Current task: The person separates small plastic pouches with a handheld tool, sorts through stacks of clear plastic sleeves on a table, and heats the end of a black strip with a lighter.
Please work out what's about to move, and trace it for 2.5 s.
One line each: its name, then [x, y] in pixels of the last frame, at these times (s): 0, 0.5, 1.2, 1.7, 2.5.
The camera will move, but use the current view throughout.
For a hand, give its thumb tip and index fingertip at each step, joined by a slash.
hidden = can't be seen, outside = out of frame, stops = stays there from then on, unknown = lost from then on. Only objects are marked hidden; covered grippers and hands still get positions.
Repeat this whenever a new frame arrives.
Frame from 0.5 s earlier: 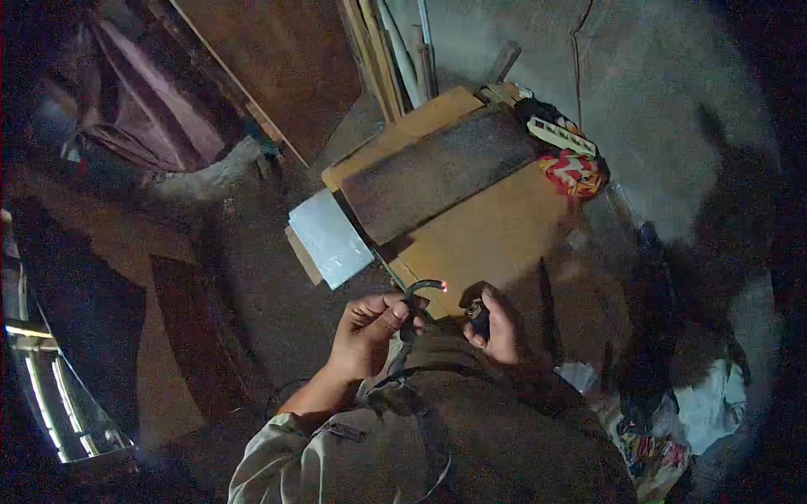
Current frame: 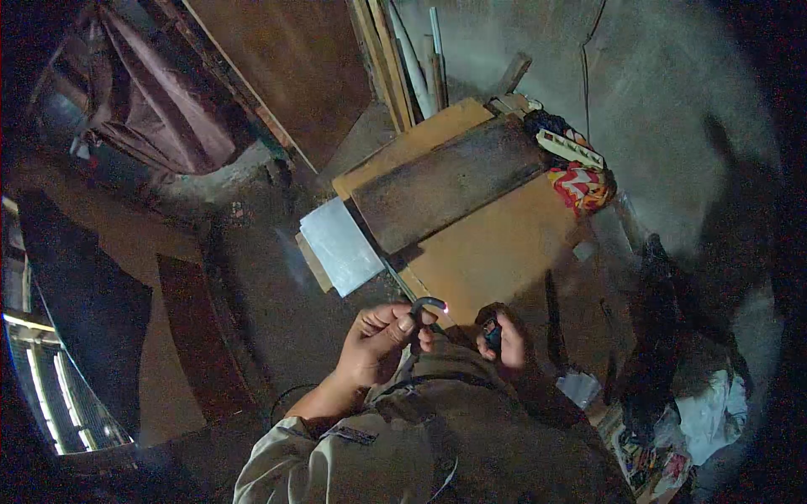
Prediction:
curved black strip: [425, 302] [306, 206] [407, 237] [432, 257] [468, 299]
small dark lighter: [492, 336] [501, 339] [530, 351] hidden hidden
left hand: [406, 320]/[426, 320] [343, 238]/[350, 233] [380, 248]/[383, 237] [420, 269]/[423, 275] [455, 312]/[457, 315]
right hand: [503, 309]/[487, 328] [513, 311]/[498, 319] [549, 333]/[541, 334] [619, 398]/[620, 396] [620, 428]/[627, 429]

